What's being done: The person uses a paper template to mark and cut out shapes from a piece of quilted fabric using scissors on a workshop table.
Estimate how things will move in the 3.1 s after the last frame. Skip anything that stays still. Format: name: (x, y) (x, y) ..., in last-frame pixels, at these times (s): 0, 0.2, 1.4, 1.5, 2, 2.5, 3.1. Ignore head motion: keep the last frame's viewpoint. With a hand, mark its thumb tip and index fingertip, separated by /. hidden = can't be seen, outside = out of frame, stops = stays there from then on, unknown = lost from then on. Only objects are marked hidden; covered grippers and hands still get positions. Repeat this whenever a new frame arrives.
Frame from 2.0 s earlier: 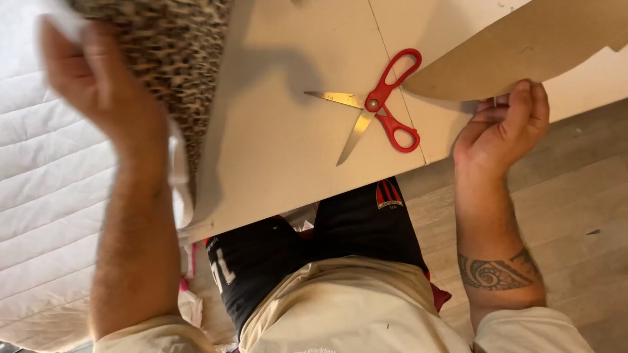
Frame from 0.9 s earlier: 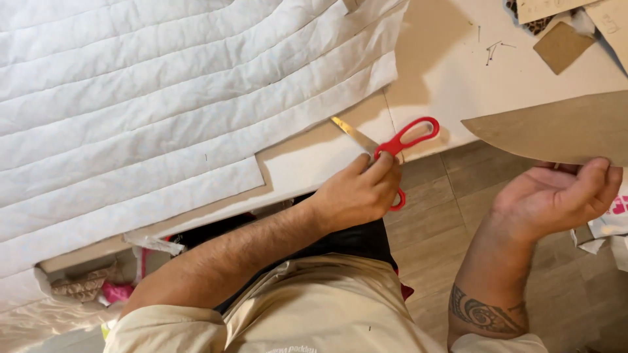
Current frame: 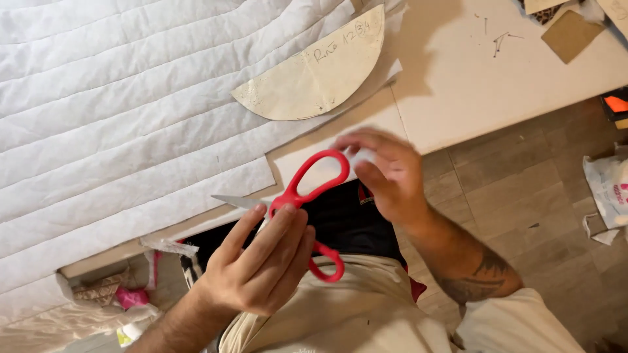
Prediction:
red-handled scissors: (283, 206) (341, 175) (423, 40) (410, 43) (388, 61) stops
half-moon paper template: (316, 73) (316, 73) (316, 73) (316, 73) (316, 73) (262, 172) (282, 167)
white quilted fabric with leopard-print side: (147, 118) (147, 118) (112, 174) (109, 178) (95, 196) (144, 165) (141, 191)
left hand: (307, 244)/(312, 231) (355, 227)/(367, 196) (223, 179)/(209, 120) (224, 180)/(210, 121) (233, 161)/(225, 113) (256, 121)/(258, 79) (275, 208)/(269, 155)
right hand: (361, 157)/(334, 140) (399, 173)/(352, 153) outside (429, 1)/(404, 5) (295, 198)/(295, 156) (270, 217)/(271, 175) (316, 199)/(327, 168)

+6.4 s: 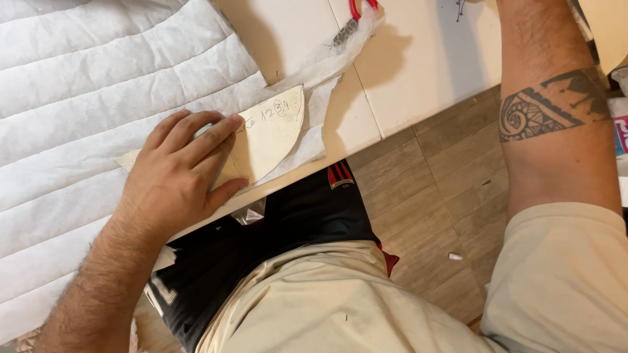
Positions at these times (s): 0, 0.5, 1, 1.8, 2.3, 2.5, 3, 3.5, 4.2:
white quilted fabric with leopard-print side: (118, 103) (118, 103) (118, 103) (22, 223) (21, 227) (20, 231) (29, 226) (28, 219) (20, 220)
left hand: (248, 175)/(236, 126) (249, 188)/(230, 144) (228, 194)/(197, 170) (151, 274)/(171, 269) (160, 228)/(135, 209) (146, 197)/(140, 183) (129, 193)/(135, 183) (134, 179)/(102, 173) (140, 181)/(122, 172)

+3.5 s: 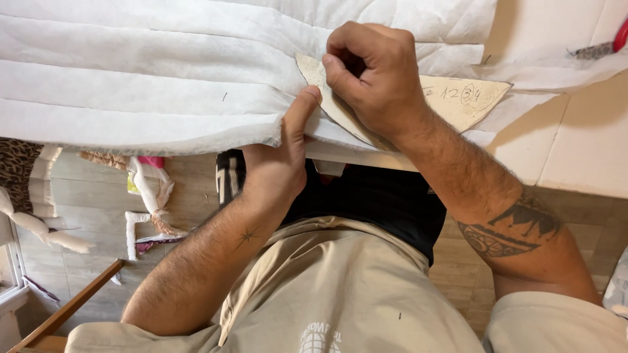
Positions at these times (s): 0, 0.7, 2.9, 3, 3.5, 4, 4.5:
half-moon paper template: (397, 108) (401, 108) (395, 102) (395, 102) (389, 101) (385, 97) (386, 94)
white quilted fabric with leopard-print side: (216, 74) (218, 72) (262, 25) (262, 25) (257, 44) stops
dark-headed sewing pin: hidden hidden hidden hidden (508, 88) (499, 94) (493, 94)
left hand: (315, 91)/(283, 67) (318, 96)/(304, 77) (389, 152)/(375, 137) (401, 152)/(396, 133) (462, 139)/(446, 106) (464, 125)/(452, 103) (466, 123)/(457, 101)
right hand: (328, 53)/(336, 64) (322, 51)/(325, 56) unknown

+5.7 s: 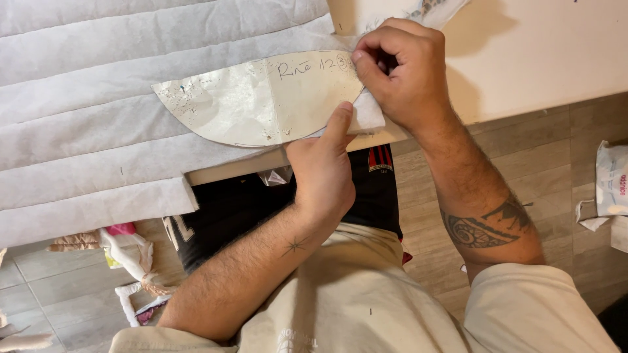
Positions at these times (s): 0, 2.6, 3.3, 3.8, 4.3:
white quilted fabric with leopard-print side: (142, 98) (128, 116) stops
left hand: (345, 103)/(333, 88) (302, 160)/(280, 107) (226, 202)/(238, 179) (213, 188)/(223, 159) (245, 151)/(264, 158)
right hand: (359, 52)/(357, 58) outside (284, 56)/(284, 68) (300, 35)/(303, 45) (306, 35)/(307, 46)

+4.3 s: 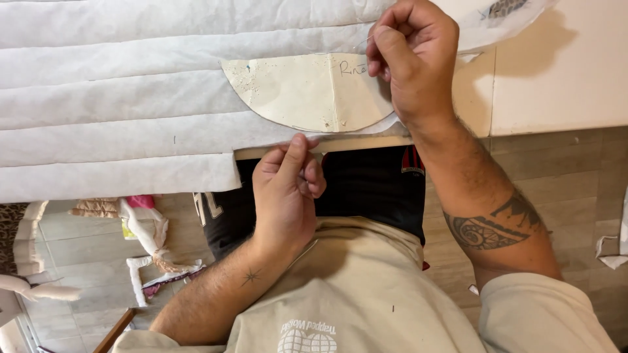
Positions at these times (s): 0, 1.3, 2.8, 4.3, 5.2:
half-moon paper template: (329, 93) (329, 93) (327, 84) (333, 79) (333, 78)
white quilted fabric with leopard-print side: (186, 88) (194, 98) (180, 98) (177, 83) (178, 86)
left hand: (298, 136)/(314, 146) (319, 135)/(335, 109) (321, 93)/(314, 76) stops
right hand: (378, 28)/(377, 39) (357, 64)/(352, 68) (359, 48)/(359, 60) (358, 49)/(355, 51) (326, 77)/(352, 62)

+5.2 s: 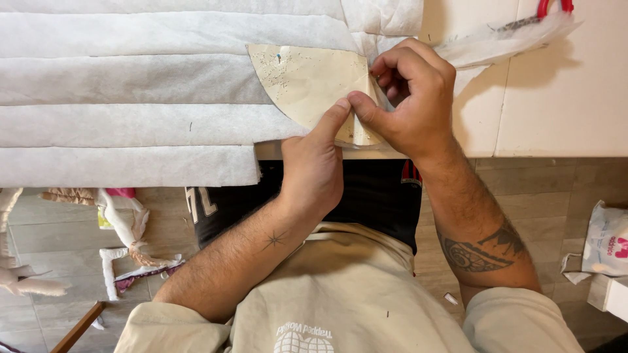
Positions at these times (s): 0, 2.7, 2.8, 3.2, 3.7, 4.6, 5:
red-handled scissors: (551, 7) hidden (600, 131) (417, 185) (375, 194) (363, 173) (345, 162)
half-moon paper template: (353, 90) (347, 102) stops
white quilted fabric with leopard-print side: (201, 86) (184, 79) (184, 79) (172, 88) (161, 96) (144, 103) (135, 103)
left hand: (345, 101)/(335, 84) (372, 217)/(372, 186) (349, 214)/(351, 200) (243, 153)/(255, 146) (232, 146)/(242, 149) (227, 167)/(242, 159) (239, 160)/(242, 157)

